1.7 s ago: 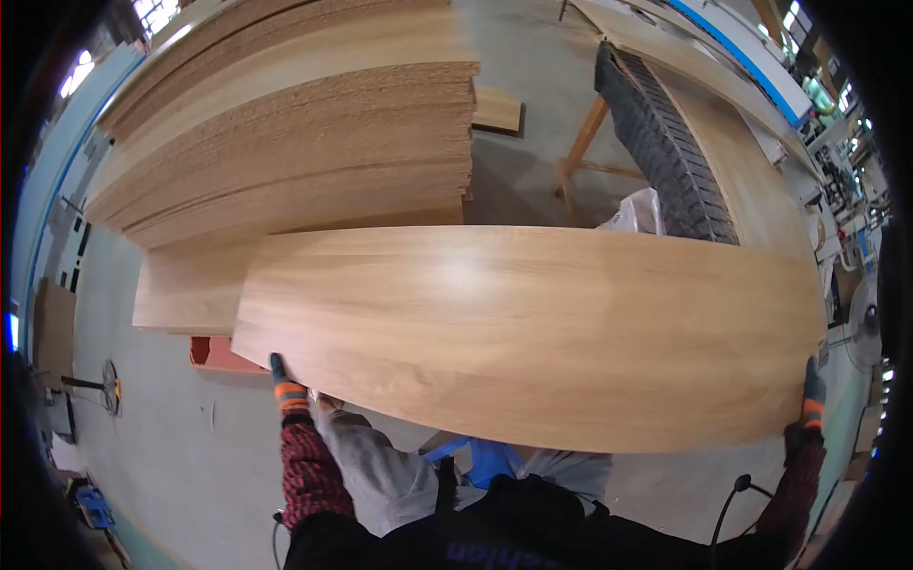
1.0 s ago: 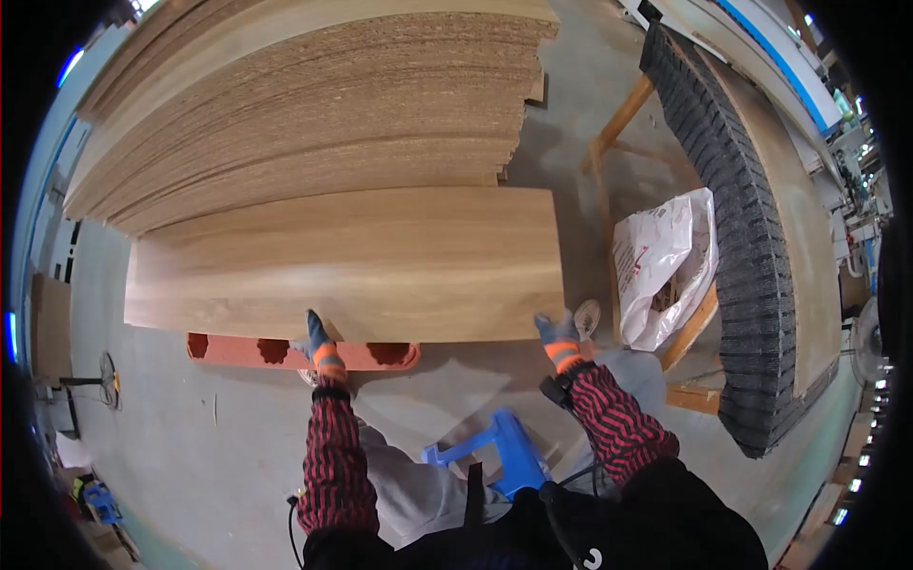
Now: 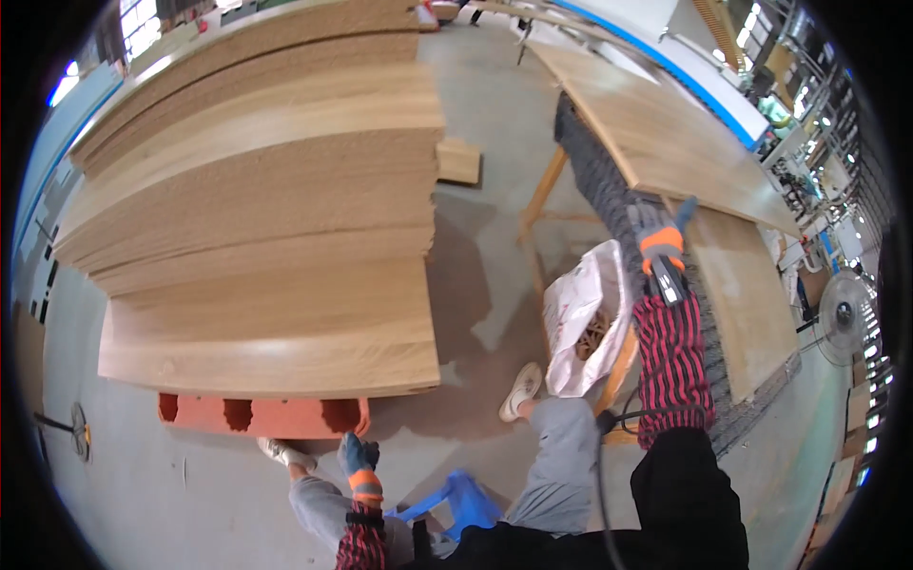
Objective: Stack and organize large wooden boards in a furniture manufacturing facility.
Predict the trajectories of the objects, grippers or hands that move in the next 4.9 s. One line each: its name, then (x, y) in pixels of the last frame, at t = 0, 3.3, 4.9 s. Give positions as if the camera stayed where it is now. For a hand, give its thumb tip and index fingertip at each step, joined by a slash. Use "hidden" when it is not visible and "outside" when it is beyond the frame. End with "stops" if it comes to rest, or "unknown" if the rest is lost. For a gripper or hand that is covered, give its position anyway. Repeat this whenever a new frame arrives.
long oak-veneer board: (571, 26) (571, 26) (516, 410)
left hand: (350, 435)/(356, 444) (241, 431)/(254, 431) (253, 426)/(265, 416)
right hand: (662, 215)/(643, 205) (655, 280)/(666, 205) (798, 390)/(796, 406)

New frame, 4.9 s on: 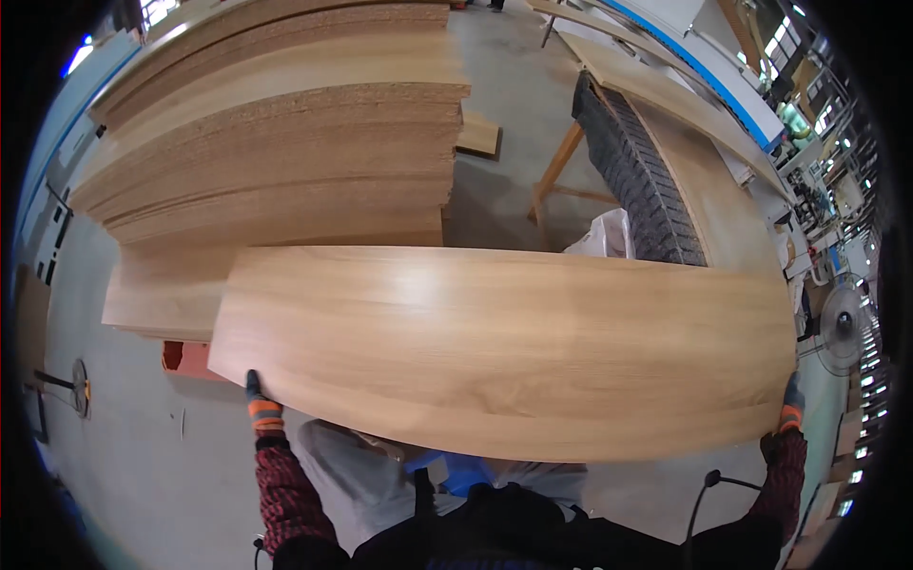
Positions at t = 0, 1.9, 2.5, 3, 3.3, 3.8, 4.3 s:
long oak-veneer board: (514, 349) (274, 272) (274, 272) (274, 272) (274, 272) (274, 272) hidden
long oak-veneer board: (678, 100) (685, 120) (661, 267) (625, 324) (595, 342) (373, 307) (308, 278)
left hand: (252, 371)/(265, 362) (313, 350)/(303, 348) (605, 327)/(590, 307) (309, 351)/(323, 335) (262, 362)/(286, 345) (193, 364)/(197, 364) (251, 320)/(243, 334)
right hand: (792, 371)/(789, 389) (658, 157)/(643, 149) (529, 345)/(486, 380) (768, 362)/(780, 352) (788, 355)/(792, 368) (644, 358)/(641, 364) (457, 333)/(484, 330)

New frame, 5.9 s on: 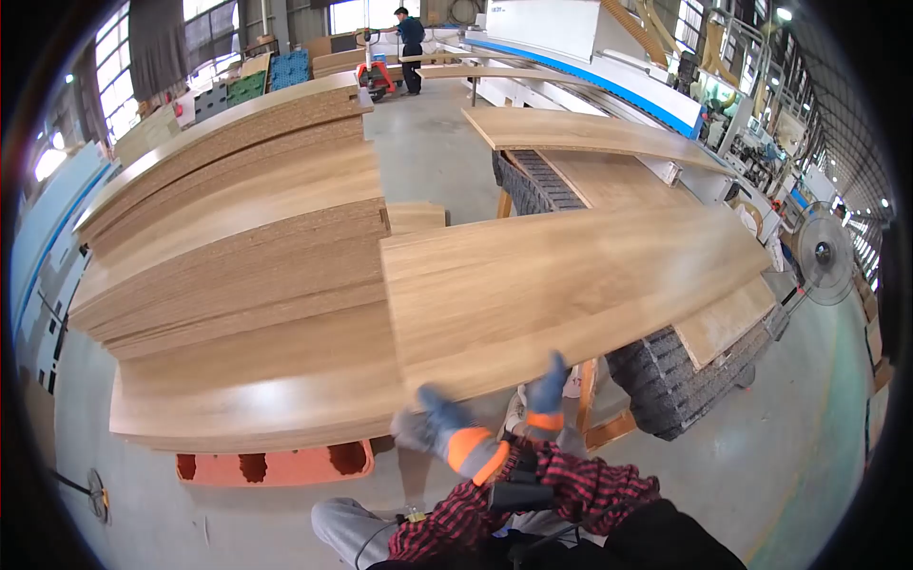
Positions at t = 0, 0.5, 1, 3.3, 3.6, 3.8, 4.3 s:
long oak-veneer board: (571, 292) (548, 355) (460, 391) (209, 388) stops
long oak-veneer board: (599, 135) (599, 135) (599, 135) (528, 315) (519, 323) (542, 318) (538, 336)
left hand: (540, 383)/(532, 358) (326, 419)/(333, 409) (295, 456)/(305, 447) (483, 394)/(475, 389) (315, 442)/(327, 425) (330, 463)/(348, 458) (426, 408)/(437, 399)
right hand: (466, 374)/(458, 369) (753, 331)/(765, 323) (752, 333)/(763, 345) (469, 407)/(435, 435) (639, 323)/(637, 319) (697, 303)/(708, 297) (725, 293)/(733, 294)

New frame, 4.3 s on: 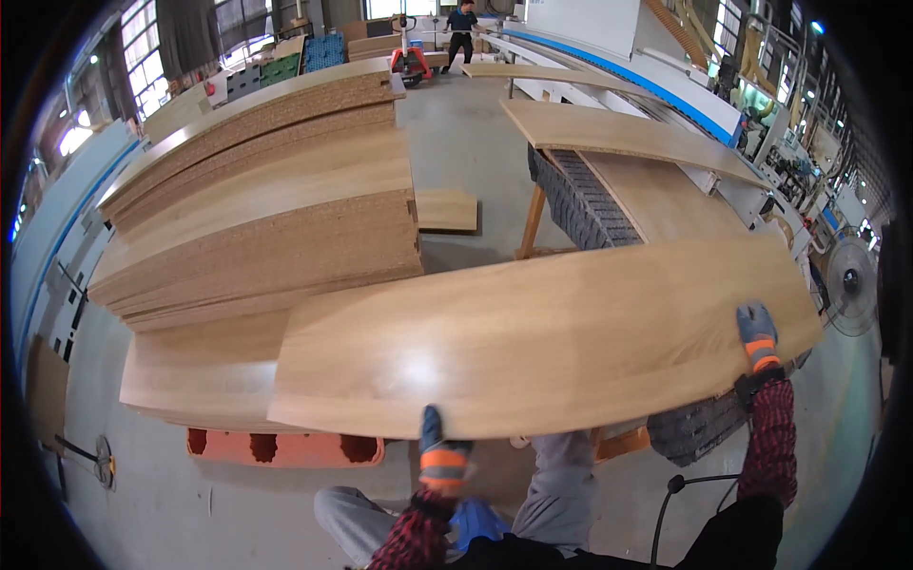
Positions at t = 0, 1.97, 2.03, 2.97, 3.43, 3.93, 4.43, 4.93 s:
long oak-veneer board: (549, 342) (290, 362) stops
long oak-veneer board: (635, 137) (610, 141) (615, 147) (605, 308) (548, 352) (463, 402) (310, 385) (298, 374)
left hand: (428, 413)/(440, 402) (248, 390)/(246, 406) (256, 396)/(238, 408) (514, 393)/(527, 400) (352, 425)/(367, 409) (275, 469)/(298, 446) (238, 431)/(250, 428) (254, 413)/(260, 415)
right hand: (746, 309)/(753, 310) (621, 188)/(603, 204) (611, 193)/(595, 223) (479, 398)/(464, 402) (725, 319)/(734, 310) (766, 348)/(761, 356) (525, 390)/(531, 393) (438, 406)/(449, 414)

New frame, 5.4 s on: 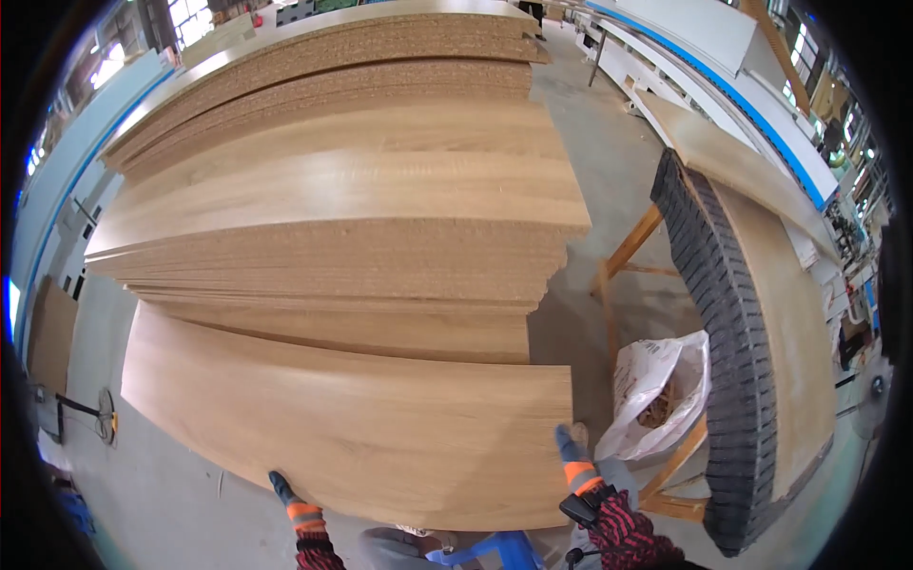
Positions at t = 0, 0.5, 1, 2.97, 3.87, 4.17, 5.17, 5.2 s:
long oak-veneer board: (414, 336) (414, 336) (414, 336) (414, 336) (325, 414) (342, 458) (364, 90) (367, 79)
long oak-veneer board: (349, 427) (383, 437) (308, 258) (335, 255) stops
left hand: (272, 476)/(285, 458) (235, 528)/(277, 506) (205, 258)/(236, 258) (361, 482)/(359, 497) (300, 509)/(335, 498) (271, 548)/(287, 509) (89, 179)/(128, 171) (103, 144)/(136, 144)
right hand: (558, 428)/(565, 437) (735, 387)/(720, 410) (565, 192)/(593, 191) (533, 316)/(529, 323) (575, 401)/(574, 401) (704, 374)/(697, 380) (683, 36)/(674, 44) (671, 25)/(662, 34)

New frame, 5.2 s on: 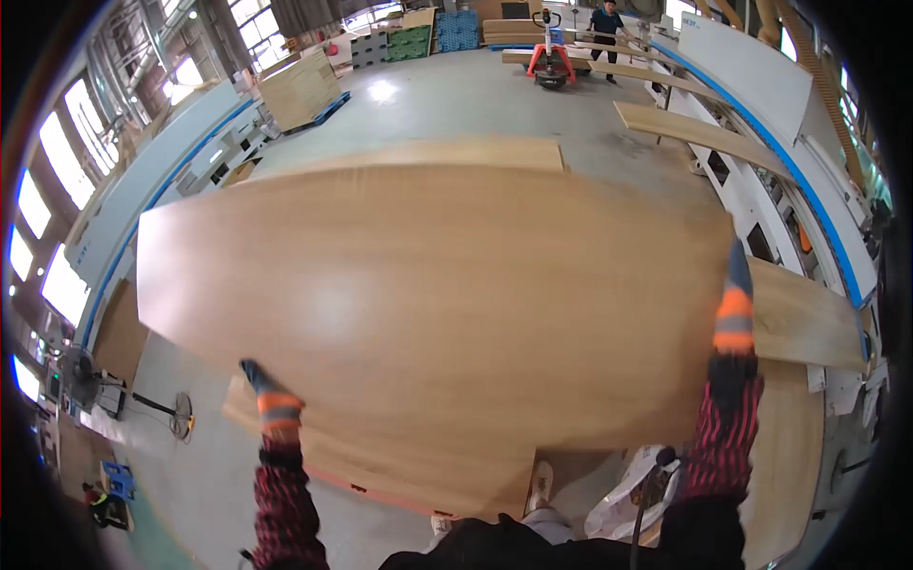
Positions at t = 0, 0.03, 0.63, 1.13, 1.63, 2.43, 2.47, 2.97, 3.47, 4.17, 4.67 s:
long oak-veneer board: (435, 299) (437, 278) (449, 201) (437, 200) stops
long oak-veneer board: (802, 316) (802, 316) (802, 316) (768, 321) (742, 407) (589, 449) (583, 446) (563, 445) (460, 405) (428, 330) (450, 334)
left hand: (243, 364)/(267, 345) (243, 335)/(266, 321) (441, 201)/(421, 183) (508, 324)/(512, 307) (639, 480)/(636, 469) (364, 401)/(328, 387) (370, 405)/(335, 389) (326, 389)/(312, 367) (274, 372)/(297, 371) (277, 347)/(297, 344) (281, 335)/(284, 350)
right hand: (718, 228)/(712, 226) (712, 209)/(705, 209) (549, 200)/(555, 189) (716, 350)/(708, 347) (688, 490)/(680, 477) (669, 526)/(661, 508) (663, 524)/(654, 509) (569, 521)/(552, 512) (599, 494)/(607, 492) (559, 379)/(576, 385) (563, 367)/(571, 377)

